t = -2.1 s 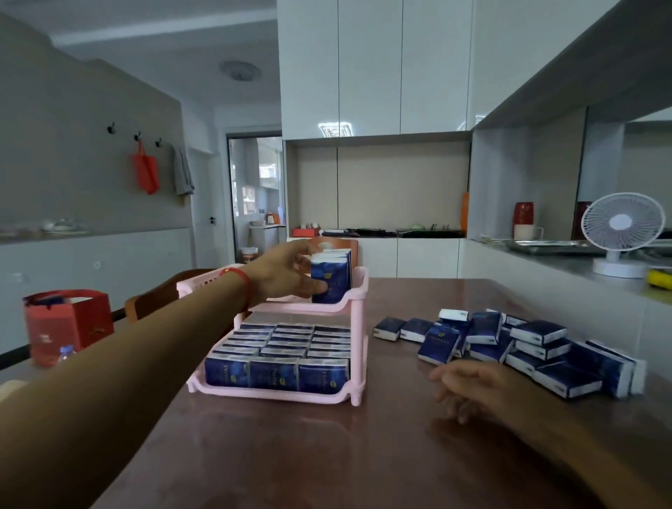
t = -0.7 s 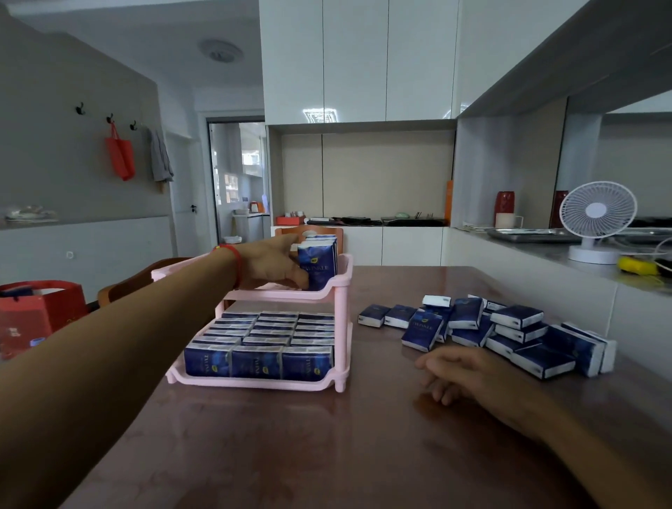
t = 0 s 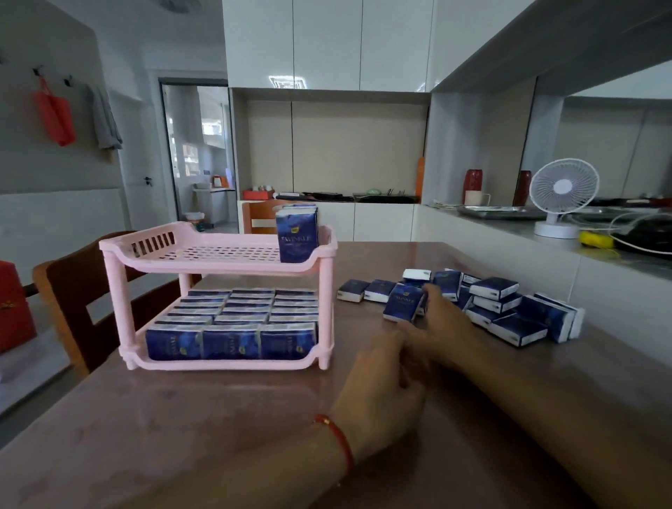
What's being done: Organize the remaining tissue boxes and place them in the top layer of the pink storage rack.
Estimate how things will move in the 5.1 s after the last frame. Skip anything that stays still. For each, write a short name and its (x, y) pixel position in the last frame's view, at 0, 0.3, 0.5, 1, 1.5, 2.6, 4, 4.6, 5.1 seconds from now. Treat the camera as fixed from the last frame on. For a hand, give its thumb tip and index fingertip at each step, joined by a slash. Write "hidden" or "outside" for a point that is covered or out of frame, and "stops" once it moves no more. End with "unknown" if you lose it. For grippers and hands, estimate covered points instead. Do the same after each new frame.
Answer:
blue tissue pack: (403, 302) (400, 306) (398, 306) (391, 349) (392, 349) (392, 365) (290, 226) (291, 227) hidden
blue tissue pack: (494, 288) (494, 288) (494, 288) (491, 288) (430, 267) (397, 382) (291, 236) stops
left hand: (414, 383)/(434, 358) (389, 372)/(389, 347) (393, 340)/(379, 331) (394, 357)/(388, 327) (388, 343)/(392, 335) (401, 386)/(381, 345) (294, 247)/(283, 202) (295, 251)/(291, 242) (387, 368)/(403, 335)
right hand: (394, 322)/(421, 287) (383, 323)/(415, 301) (398, 329)/(405, 287) (495, 305)/(502, 280) (448, 289)/(437, 259) (436, 322)/(411, 316) (368, 306)/(361, 300) (368, 309)/(361, 304) (400, 324)/(416, 300)

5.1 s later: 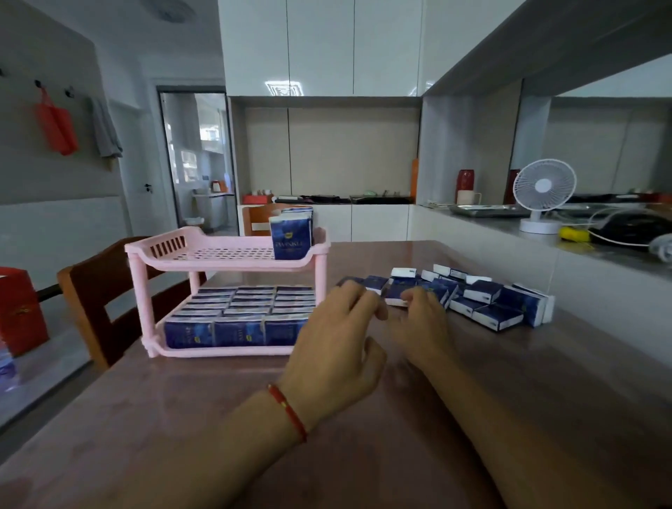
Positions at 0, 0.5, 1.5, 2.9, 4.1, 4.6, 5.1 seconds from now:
blue tissue pack: (399, 293) (412, 296) (365, 311) (366, 332) (236, 198) (245, 203) hidden
blue tissue pack: hidden hidden (437, 294) (374, 352) (253, 225) (266, 229) (262, 229)
left hand: (372, 344)/(384, 316) (386, 353)/(388, 331) (378, 336)/(369, 306) (378, 364)/(371, 325) (249, 237)/(256, 209) (262, 242)/(272, 211) (249, 233)/(256, 201)
right hand: (388, 313)/(402, 291) (420, 313)/(433, 281) (431, 309)/(436, 291) (376, 343)/(367, 313) (341, 313)/(335, 299) (340, 316)/(335, 304) (346, 311)/(337, 305)

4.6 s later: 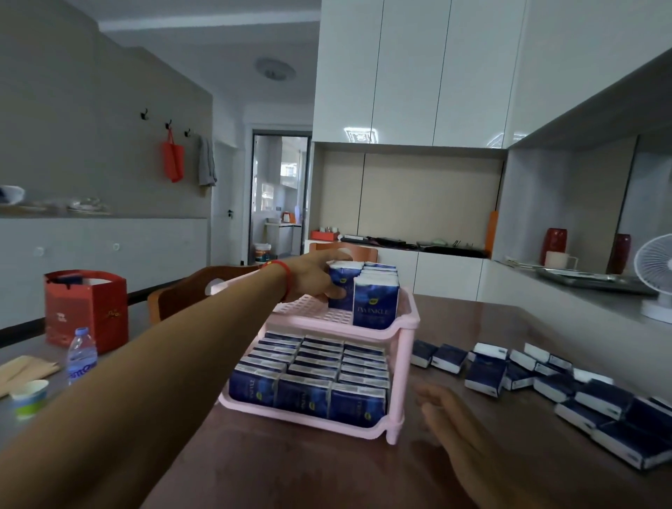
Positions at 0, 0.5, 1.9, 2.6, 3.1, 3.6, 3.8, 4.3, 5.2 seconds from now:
blue tissue pack: (632, 443) (632, 443) (507, 425) (500, 425) (493, 430) (490, 431) (495, 436) (376, 367) (340, 284)
blue tissue pack: (605, 399) (605, 399) hidden (595, 405) (510, 412) (503, 457) (503, 462) (379, 385) (336, 294)
left hand: (338, 298)/(351, 265) (328, 289)/(338, 254) (502, 432)/(497, 411) (497, 436)/(492, 386) (487, 388)/(498, 396) (500, 458)/(490, 405) (504, 466)/(490, 414) (372, 389)/(376, 345) (332, 295)/(333, 259)
right hand: (419, 405)/(413, 387) (429, 401)/(416, 389) (538, 428)/(530, 417) (605, 426)/(584, 399) (513, 430)/(497, 402) (503, 432)/(491, 399) (505, 444)/(499, 412) (470, 411)/(454, 404) (458, 416)/(453, 423)

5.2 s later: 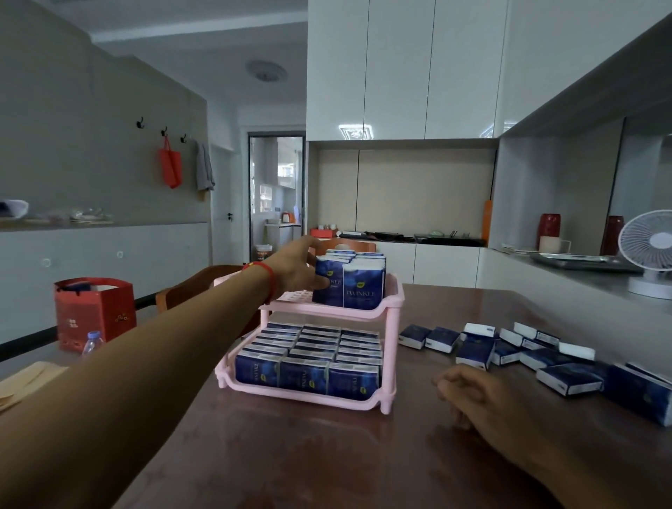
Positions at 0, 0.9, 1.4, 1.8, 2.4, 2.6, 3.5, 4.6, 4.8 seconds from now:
blue tissue pack: (637, 392) (637, 392) (637, 392) (637, 392) (637, 392) (637, 392) (533, 402) (478, 397) (473, 397)
blue tissue pack: hidden hidden hidden hidden hidden hidden hidden (509, 428) (496, 419)
left hand: (326, 283)/(326, 250) (315, 282)/(335, 260) (321, 285)/(339, 266) (323, 252)/(322, 226) (341, 290)/(348, 261) (367, 310)/(381, 286) (526, 423)/(502, 365) (501, 413)/(480, 376) (497, 420)/(470, 376)
right hand: (443, 383)/(439, 390) (438, 386)/(435, 393) (438, 385)/(435, 399) (455, 375)/(450, 388) (468, 375)/(464, 387) (553, 371)/(549, 362) (536, 378)/(524, 366) (511, 384)/(510, 388) (507, 378)/(508, 377)

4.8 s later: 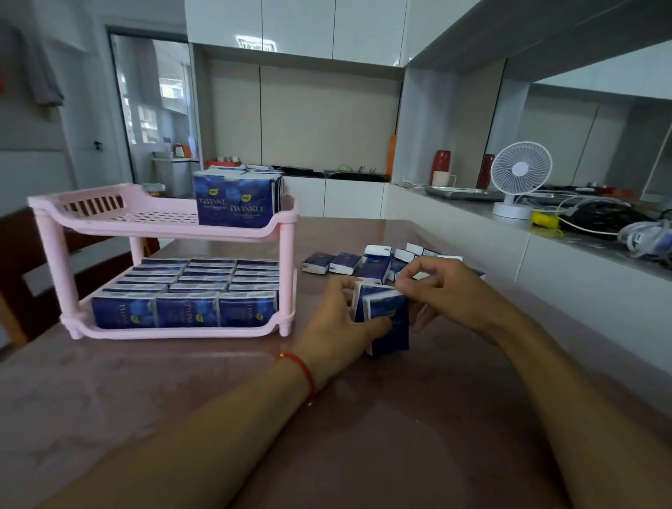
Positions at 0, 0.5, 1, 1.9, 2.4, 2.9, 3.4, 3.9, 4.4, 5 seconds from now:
blue tissue pack: (368, 306) (368, 311) (180, 182) (206, 189) (207, 188) hidden hidden hidden hidden hidden
blue tissue pack: (386, 322) (376, 328) (185, 197) (204, 199) stops
blue tissue pack: (373, 269) (373, 269) (373, 269) (373, 269) (373, 269) (373, 269) (371, 270) (367, 289) (349, 315) (341, 310)
blue tissue pack: (447, 284) (447, 284) (447, 284) (447, 284) (447, 284) (447, 284) (447, 284) (447, 284) (438, 287) (401, 307)
left hand: (387, 323)/(366, 287) (378, 337)/(365, 294) (189, 214)/(184, 168) (188, 219)/(196, 175) (197, 215)/(202, 200) (307, 342)/(327, 313) (353, 332)/(354, 308) (363, 310)/(347, 285) (349, 316)/(342, 295) (342, 308)/(335, 276)
right hand: (397, 284)/(398, 284) (383, 305)/(375, 289) (349, 301)/(342, 313) (339, 313)/(331, 327) (338, 313)/(331, 326) (378, 308)/(377, 287) (366, 267)/(388, 285) (377, 303)/(376, 305) (431, 301)/(435, 289) (395, 324)/(383, 281)

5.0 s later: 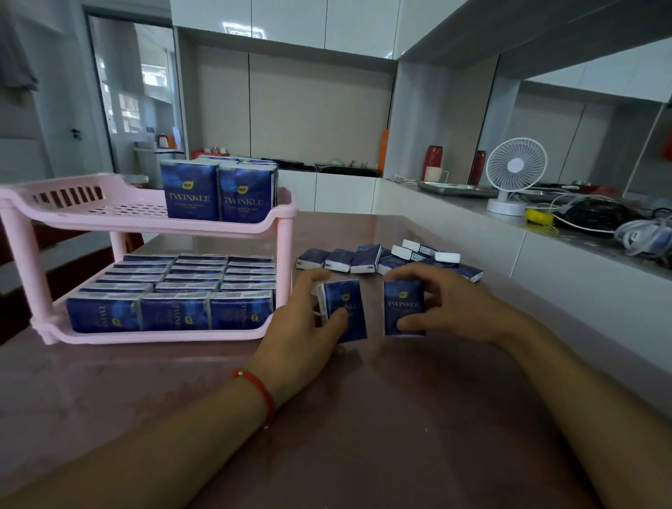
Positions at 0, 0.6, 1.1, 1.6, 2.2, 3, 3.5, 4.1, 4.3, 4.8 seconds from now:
blue tissue pack: (342, 311) (347, 311) (133, 205) (103, 123) (165, 161) (169, 164) hidden hidden hidden hidden
blue tissue pack: (404, 306) (359, 317) (165, 239) (110, 142) (170, 177) (172, 179) (172, 161) stops
blue tissue pack: (365, 258) (365, 258) (365, 258) (365, 258) (365, 258) (365, 258) (365, 258) (365, 258) (364, 261) (375, 309)
left hand: (343, 308)/(336, 275) (360, 320)/(348, 279) (176, 246)/(177, 200) (119, 152)/(118, 121) (165, 186)/(175, 164) (162, 195)/(173, 150) (206, 217)/(227, 190) (356, 319)/(358, 296) (357, 318)/(358, 293) (384, 323)/(380, 281)
right hand: (398, 324)/(385, 279) (352, 342)/(334, 272) (285, 231)/(258, 225) (283, 247)/(320, 198) (272, 263)/(292, 214) (285, 270)/(290, 229) (328, 270)/(341, 245) (364, 276)/(369, 242) (368, 275)/(363, 252) (366, 280)/(365, 281)

